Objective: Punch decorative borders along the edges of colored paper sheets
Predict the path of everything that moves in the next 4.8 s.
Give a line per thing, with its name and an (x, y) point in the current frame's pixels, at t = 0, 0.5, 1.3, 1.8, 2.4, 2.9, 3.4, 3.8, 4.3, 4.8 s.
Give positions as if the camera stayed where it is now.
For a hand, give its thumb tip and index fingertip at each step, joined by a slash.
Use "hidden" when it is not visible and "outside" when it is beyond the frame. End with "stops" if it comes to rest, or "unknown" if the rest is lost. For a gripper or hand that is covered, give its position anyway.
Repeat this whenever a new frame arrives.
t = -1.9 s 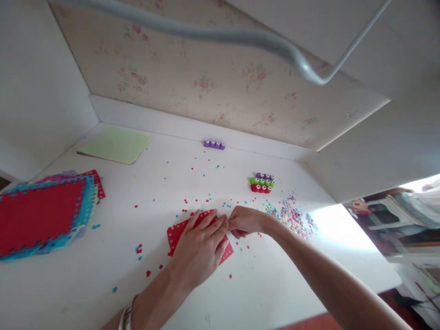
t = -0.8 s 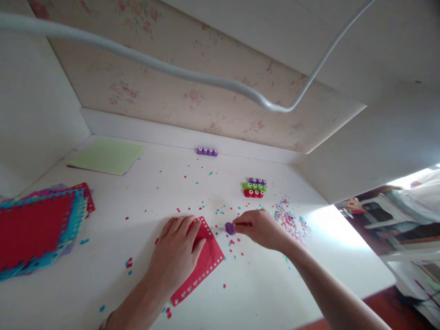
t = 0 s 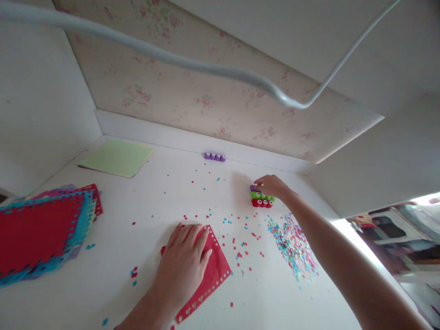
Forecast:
red paper sheet with punched border: (198, 268) (199, 265) (198, 269) (203, 277) (200, 277) (201, 283) (198, 270) (198, 269) (198, 266) (197, 264)
purple craft punch: (223, 158) (224, 159) (230, 226) (231, 239) (227, 250) (223, 256) (220, 256) (218, 254) (219, 253) (222, 258)
left hand: (205, 247)/(210, 231) (199, 248)/(198, 229) (203, 240)/(202, 243) (211, 246)/(212, 247) (210, 246)/(205, 253) (212, 254)/(211, 234) (216, 271)/(214, 242) (217, 272)/(215, 243) (218, 270)/(216, 240) (226, 266)/(228, 243)
right hand: (256, 185)/(254, 184) (223, 163)/(222, 155) (235, 222)/(230, 217) (235, 238)/(229, 230) (229, 252)/(225, 243) (230, 247)/(226, 248) (225, 255)/(233, 265) (224, 254)/(234, 269) (223, 254)/(236, 267) (229, 255)/(236, 268)

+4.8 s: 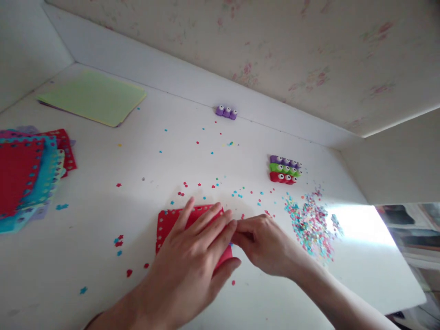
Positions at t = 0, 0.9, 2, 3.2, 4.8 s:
red paper sheet with punched border: (195, 242) (194, 258) (189, 239) (189, 243) (193, 268)
purple craft punch: (230, 238) (234, 241) (301, 151) (294, 157) (294, 157)
purple craft punch: (234, 115) (234, 115) (234, 115) (233, 114) (229, 214)
left hand: (232, 250)/(238, 223) (208, 233)/(217, 218) (197, 215)/(207, 197) (192, 216)/(200, 191) (206, 221)/(208, 219)
right hand: (236, 234)/(244, 251) (240, 237)/(253, 252) (305, 152)/(299, 149) (235, 119)/(229, 106) (236, 219)/(228, 208)

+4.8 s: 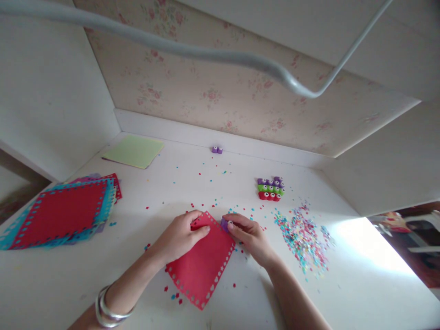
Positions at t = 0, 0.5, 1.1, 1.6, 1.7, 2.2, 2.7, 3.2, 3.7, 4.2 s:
red paper sheet with punched border: (201, 259) (199, 257) (199, 258) (200, 249) (200, 250) (201, 248) (201, 247) (200, 243) (201, 248) (200, 247)
purple craft punch: (225, 225) (222, 232) (221, 238) (224, 248) (224, 248) (226, 247) (227, 248) (228, 250) (229, 252) (242, 255)
left hand: (208, 225)/(210, 227) (206, 225)/(207, 223) (220, 252)/(213, 231) (221, 260)/(222, 234) (221, 261)/(223, 234) (222, 259)/(225, 235) (219, 258)/(225, 233) (232, 258)/(238, 243) (221, 260)/(227, 230) (217, 249)/(220, 228)
right hand: (229, 225)/(224, 219) (224, 238)/(219, 230) (227, 237)/(229, 241) (227, 249)/(248, 270) (227, 249)/(248, 271) (226, 250)/(246, 271) (225, 250)/(247, 270) (234, 256)/(245, 267) (230, 252)/(248, 277) (241, 257)/(240, 252)

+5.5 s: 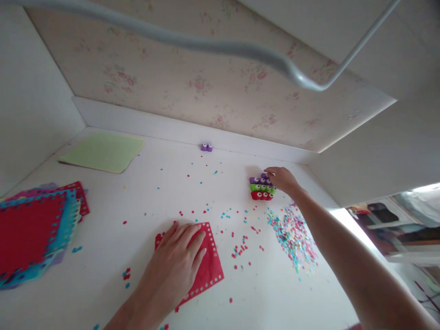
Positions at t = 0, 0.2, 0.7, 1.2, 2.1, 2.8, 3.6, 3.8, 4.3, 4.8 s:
red paper sheet with punched border: (189, 262) (190, 265) (184, 260) (183, 273) (190, 281) (186, 278) (187, 265) (186, 264) (186, 261) (185, 258)
purple craft punch: (210, 148) (210, 148) (210, 149) (213, 169) (223, 240) (216, 256) (218, 257) stops
left hand: (200, 247)/(208, 233) (196, 242)/(199, 226) (192, 245)/(194, 221) (188, 240)/(189, 239) (197, 242)/(197, 245) (196, 242)/(197, 240) (214, 271)/(208, 238) (214, 269)/(209, 237) (215, 268)/(210, 236) (217, 268)/(213, 236)
right hand: (269, 173)/(263, 172) (253, 164)/(245, 159) (213, 155)/(208, 148) unknown

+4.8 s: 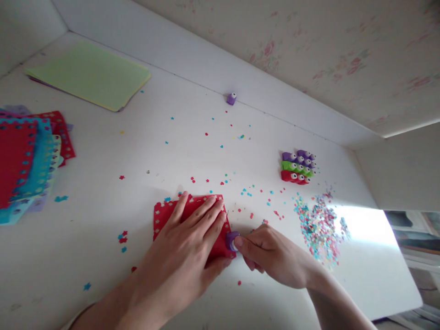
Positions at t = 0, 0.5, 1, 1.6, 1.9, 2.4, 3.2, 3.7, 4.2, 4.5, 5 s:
red paper sheet with punched border: (193, 235) (192, 233) (192, 232) (192, 237) (193, 245) (194, 242) (197, 248) (193, 244) (193, 242) (194, 240) (187, 245)
purple craft punch: (233, 241) (232, 242) (231, 243) (233, 245) (234, 245) (236, 247) (266, 220) (309, 146) (296, 150) stops
left hand: (233, 257)/(230, 216) (233, 256)/(233, 216) (233, 257)/(232, 216) (243, 259)/(252, 235) (237, 254)/(252, 239) (229, 268)/(239, 227) (204, 216)/(209, 198) (199, 205)/(202, 190) (200, 205)/(202, 189) (204, 214)/(201, 190) (199, 214)/(196, 207)
right hand: (234, 238)/(253, 271) (234, 238)/(243, 275) (233, 238)/(247, 275) (239, 247)/(253, 274) (242, 252)/(248, 273) (244, 253)/(256, 285) (284, 228)/(276, 220) (319, 146)/(314, 144) (306, 147)/(300, 148) (284, 126)/(274, 116) (236, 105)/(227, 102)

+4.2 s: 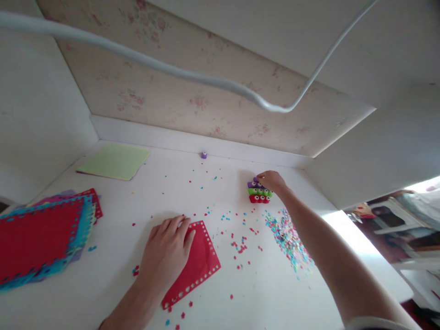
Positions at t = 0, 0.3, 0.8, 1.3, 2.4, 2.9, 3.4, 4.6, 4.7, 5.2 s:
red paper sheet with punched border: (189, 262) (190, 261) (185, 266) (192, 265) (197, 277) (194, 278) (193, 275) (195, 263) (195, 263) (196, 259)
purple craft punch: (203, 155) (203, 155) (206, 160) (224, 203) (227, 244) (227, 254) (223, 259) (227, 274) stops
left hand: (191, 232)/(191, 221) (195, 239)/(191, 221) (192, 240)/(189, 234) (194, 233)/(193, 230) (202, 239)/(202, 241) (202, 240)/(200, 239) (201, 241)/(199, 244) (219, 281)/(223, 252) stops
right hand: (259, 177)/(257, 178) (239, 167)/(233, 162) (207, 160)/(202, 159) (227, 201)/(222, 199) (234, 245)/(228, 239) (231, 261)/(224, 253) (228, 264)/(220, 257) (228, 272)/(239, 282) (227, 272)/(242, 285) (226, 272)/(245, 289)

